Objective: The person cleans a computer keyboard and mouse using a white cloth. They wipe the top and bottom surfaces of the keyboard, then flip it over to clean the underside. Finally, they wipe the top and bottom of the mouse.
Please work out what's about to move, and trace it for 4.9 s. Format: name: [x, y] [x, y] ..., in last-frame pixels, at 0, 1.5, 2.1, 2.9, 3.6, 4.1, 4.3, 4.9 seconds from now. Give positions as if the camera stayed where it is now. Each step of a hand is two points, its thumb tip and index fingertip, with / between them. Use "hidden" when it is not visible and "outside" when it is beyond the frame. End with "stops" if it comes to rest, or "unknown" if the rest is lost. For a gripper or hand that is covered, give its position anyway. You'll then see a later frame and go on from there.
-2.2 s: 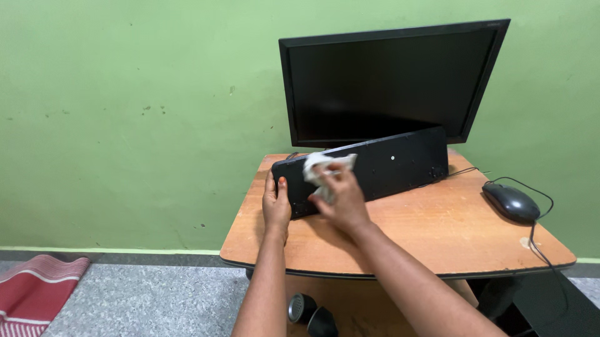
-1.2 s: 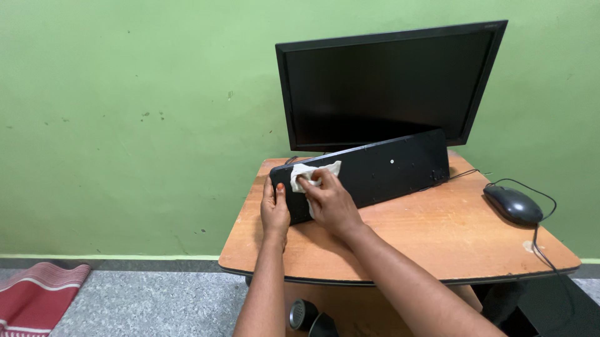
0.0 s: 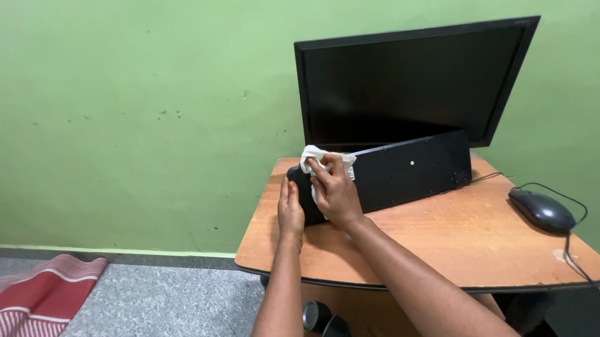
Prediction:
white cloth: [322, 162] [304, 189] [332, 207] [316, 207] [316, 208] [330, 195] [312, 198] [325, 196]
left hand: [291, 181]/[290, 172] [258, 184]/[296, 174] [295, 186]/[288, 175] [295, 185]/[288, 175] [295, 186]/[288, 175] [294, 185]/[288, 173] [293, 185]/[286, 174] [302, 189]/[286, 171]
right hand: [312, 179]/[307, 159] [297, 214]/[296, 205] [332, 225]/[328, 216] [316, 229]/[313, 222] [317, 229]/[313, 220] [326, 211]/[324, 203] [313, 225]/[306, 218] [329, 219]/[324, 208]

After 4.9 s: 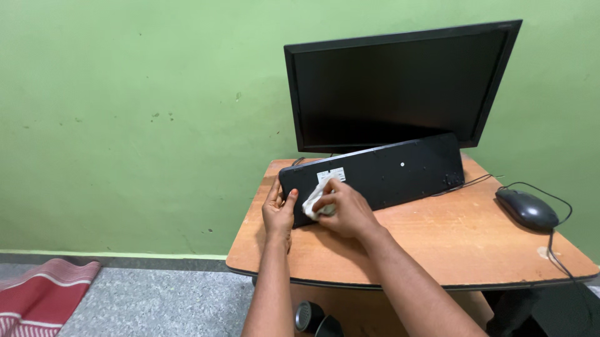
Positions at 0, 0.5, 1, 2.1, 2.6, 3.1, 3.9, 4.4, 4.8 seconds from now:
black computer keyboard: [373, 179] [375, 180] [376, 179] [361, 181] [354, 186] [360, 184] stops
white cloth: [318, 198] [320, 166] [311, 167] [363, 161] [351, 169] [423, 154] [416, 160] [427, 169] [428, 169]
left hand: [296, 191]/[280, 174] [298, 192]/[281, 173] [299, 195]/[284, 173] [277, 192]/[265, 175] [312, 172]/[305, 165] stops
right hand: [322, 220]/[316, 210] [310, 183]/[307, 161] [313, 186]/[299, 165] [364, 163]/[362, 146] [348, 168]/[352, 153] [430, 141]/[438, 132] [419, 147]/[427, 136] [440, 152]/[447, 144] [446, 155]/[452, 148]

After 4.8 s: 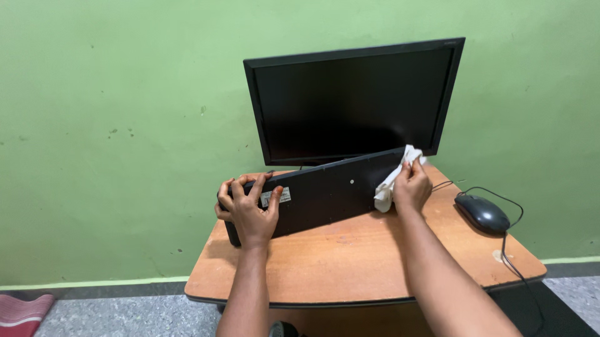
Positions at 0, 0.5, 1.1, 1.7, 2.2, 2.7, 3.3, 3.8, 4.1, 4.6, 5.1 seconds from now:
white cloth: [393, 178] [393, 189] [379, 188] [362, 175] [332, 197] [311, 192] [338, 197] [395, 170] [397, 173] [377, 173] [374, 180]
right hand: [407, 163]/[413, 157] [408, 168]/[410, 168] [383, 174]/[392, 170] [361, 176]/[358, 167] [332, 211]/[310, 213] [308, 202]/[290, 195] [328, 222]/[323, 220] [399, 173]/[397, 161] [392, 188]/[409, 164] [367, 186]/[381, 174] [375, 190]/[382, 176]

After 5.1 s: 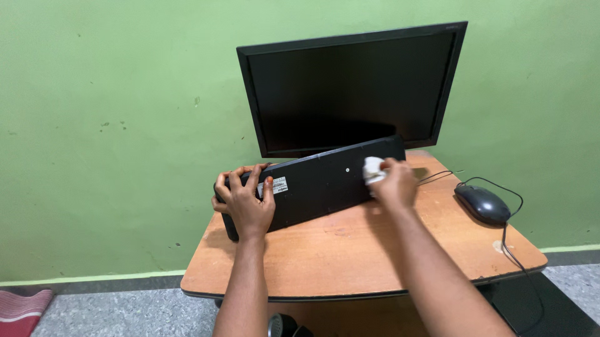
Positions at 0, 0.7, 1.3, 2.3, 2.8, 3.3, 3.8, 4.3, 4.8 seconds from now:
white cloth: [373, 171] [403, 173] [405, 174] [407, 173] [407, 176] [402, 177] [405, 146] [407, 158] [408, 174]
left hand: [269, 179]/[263, 169] [271, 180]/[264, 169] [271, 179]/[264, 169] [276, 183]/[264, 170] [282, 186]/[263, 171] stops
right hand: [374, 181]/[382, 167] [400, 177]/[412, 171] [403, 177]/[413, 170] [404, 176]/[414, 167] [406, 181]/[417, 173] [396, 185]/[410, 174] [402, 153]/[413, 136] [410, 155]/[411, 144] [412, 167]/[412, 164]

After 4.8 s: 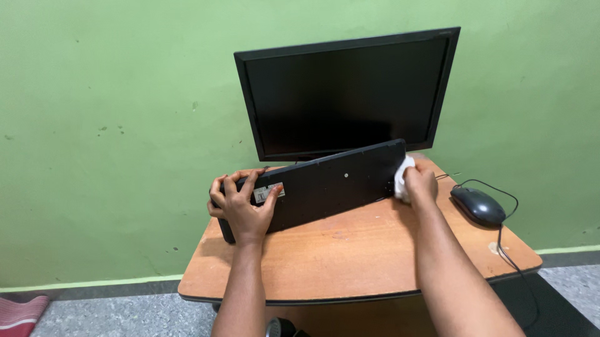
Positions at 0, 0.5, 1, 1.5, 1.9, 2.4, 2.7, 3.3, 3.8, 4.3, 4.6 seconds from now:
black computer keyboard: [314, 190] [312, 191] [313, 191] [314, 189] [312, 190] [313, 189] [313, 189] [313, 190] [312, 190] [321, 192] [341, 194]
white cloth: [403, 176] [399, 180] [344, 154] [401, 164] [376, 191] [317, 207] [287, 209] [342, 198] [324, 201] [413, 173] [421, 175]
left hand: [281, 189]/[260, 176] [272, 183]/[260, 176] [271, 182]/[260, 175] [268, 180]/[259, 174] [268, 180]/[260, 174] [269, 182]/[259, 173] [268, 182]/[260, 174] [267, 182]/[259, 176] [267, 182]/[259, 175] [271, 185]/[263, 175] [275, 203]/[266, 187]
right hand: [407, 168]/[407, 166] [407, 174]/[407, 171] [346, 168]/[340, 151] [406, 164]/[406, 153] [381, 186]/[392, 187] [315, 204]/[328, 193] [294, 222]/[284, 217] [347, 209]/[341, 203] [330, 212]/[322, 208] [437, 158]/[429, 157] [433, 146]/[433, 154]

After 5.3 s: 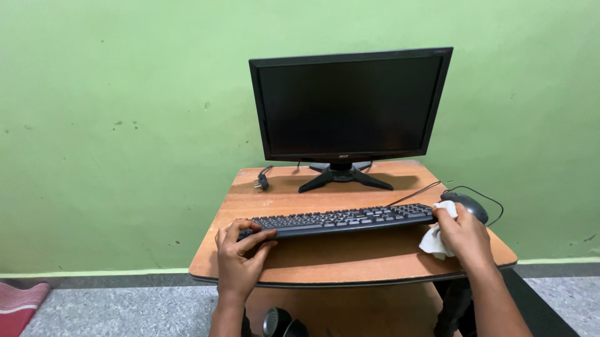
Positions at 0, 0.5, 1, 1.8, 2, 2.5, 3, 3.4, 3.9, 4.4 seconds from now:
white cloth: [437, 232] [430, 237] [432, 227] [345, 207] [335, 215] [310, 205] [322, 214] [277, 204] [279, 203] [280, 212]
left hand: [272, 244]/[272, 231] [275, 257]/[277, 243] [285, 254]/[280, 244] [335, 247]/[282, 208] [335, 247]/[284, 211] [334, 248]/[285, 212] [333, 246]/[286, 211] [299, 246]/[243, 207] [291, 244]/[239, 211] [287, 239]/[224, 206]
right hand: [438, 208]/[444, 210] [432, 222]/[440, 214] [429, 206]/[444, 197] [350, 218]/[339, 212] [334, 215]/[328, 205] [315, 207]/[314, 202] [324, 209]/[315, 203] [281, 216]/[278, 205] [287, 212]/[281, 205] [295, 219]/[284, 215]

